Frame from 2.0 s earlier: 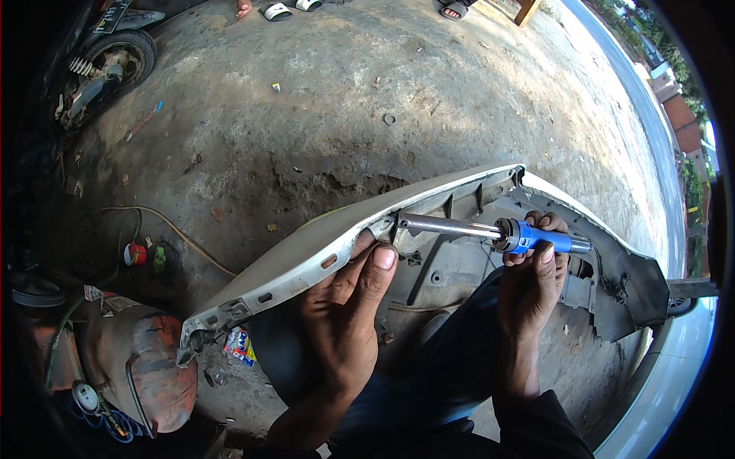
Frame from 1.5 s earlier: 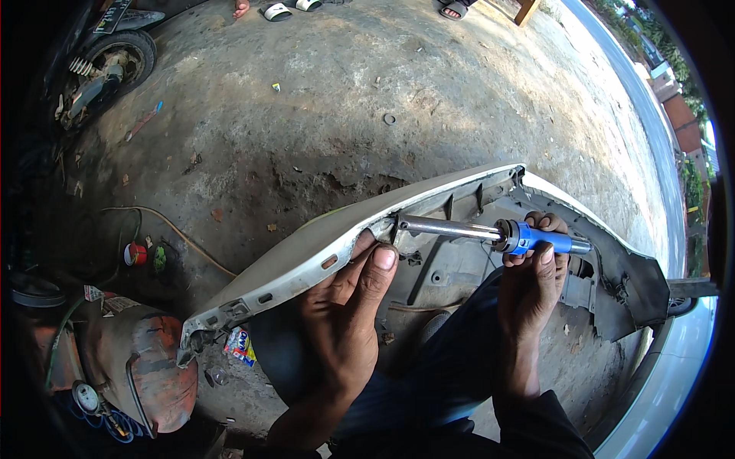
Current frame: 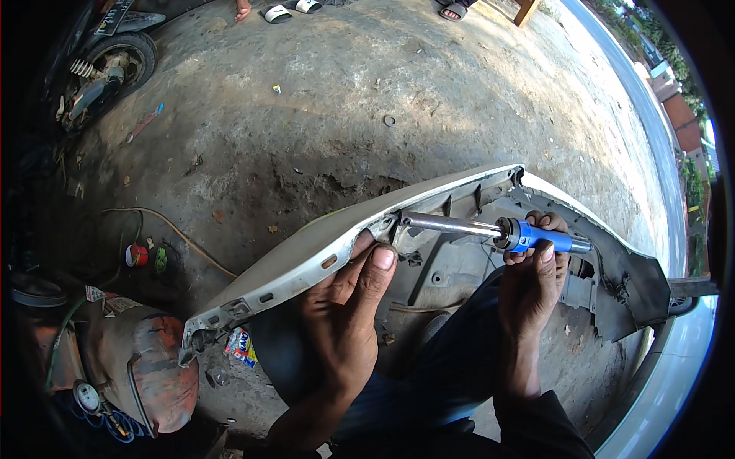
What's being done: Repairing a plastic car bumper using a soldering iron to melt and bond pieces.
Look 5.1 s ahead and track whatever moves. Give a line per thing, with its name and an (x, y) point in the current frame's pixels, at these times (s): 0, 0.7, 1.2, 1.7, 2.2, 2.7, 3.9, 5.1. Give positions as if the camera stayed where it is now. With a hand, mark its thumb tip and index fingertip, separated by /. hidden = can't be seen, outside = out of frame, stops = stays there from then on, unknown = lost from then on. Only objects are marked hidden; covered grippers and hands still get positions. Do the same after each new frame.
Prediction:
blue-handled soldering iron: (504, 233) (503, 233) (506, 233) (501, 234) (511, 231) (505, 230) (501, 231) (562, 175)
left hand: (377, 258)/(367, 228) (378, 256)/(367, 229) (377, 258)/(366, 230) (374, 258)/(363, 229) (372, 259)/(362, 227) (390, 257)/(383, 222) (391, 258)/(388, 232) (408, 258)/(394, 224)
right hand: (551, 246)/(545, 222) (553, 247)/(546, 223) (553, 247)/(546, 221) (551, 248)/(543, 222) (558, 247)/(552, 222) (551, 246)/(545, 223) (546, 247)/(542, 224) (626, 157)/(595, 130)

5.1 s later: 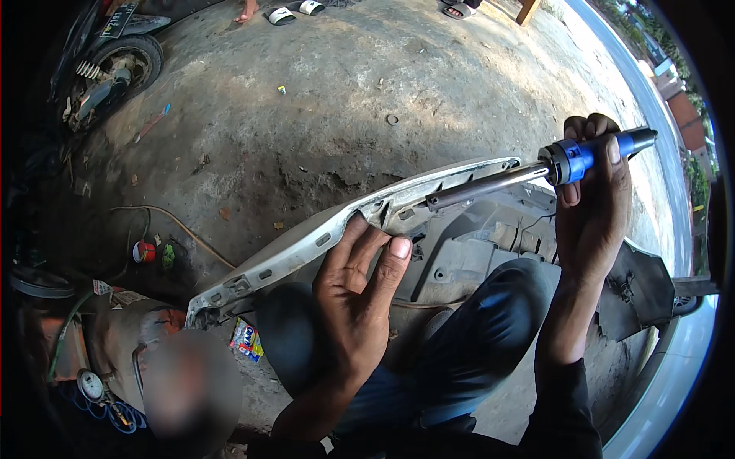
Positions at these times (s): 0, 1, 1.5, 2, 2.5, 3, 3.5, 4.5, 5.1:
blue-handled soldering iron: (552, 165) (477, 84) (481, 71) (487, 76) (484, 80) (478, 78) (482, 80) (495, 93) (491, 94)
white plastic car bumper: (456, 190) (436, 199) (435, 202) (434, 204) (437, 202) (436, 202) (436, 202) (441, 200) (442, 198)
right hand: (616, 145)/(585, 121) (519, 10)/(487, 8) (534, 12)/(493, 0) (538, 18)/(498, 6) (537, 18)/(496, 6) (526, 14)/(487, 9) (532, 21)/(495, 12) (536, 38)/(504, 32) (527, 44)/(500, 39)

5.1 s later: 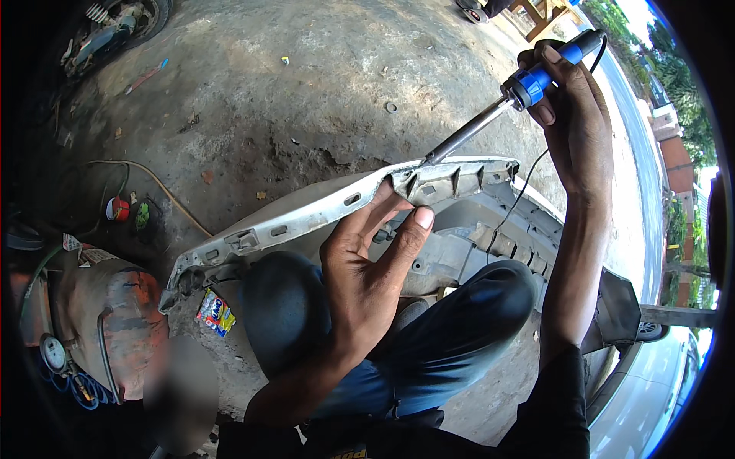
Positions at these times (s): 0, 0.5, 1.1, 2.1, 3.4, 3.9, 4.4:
blue-handled soldering iron: (514, 95) (522, 102) (516, 100) (588, 162) (553, 198) (541, 201) (538, 198)
white plastic car bumper: (459, 180) (459, 179) (463, 182) (471, 180) (492, 173) (486, 176) (481, 176)
right hand: (560, 61)/(531, 50) (568, 68)/(542, 60) (561, 70)/(536, 60) (625, 172)/(609, 158) (586, 211)/(573, 199) (579, 210)/(566, 198) (577, 207)/(563, 195)

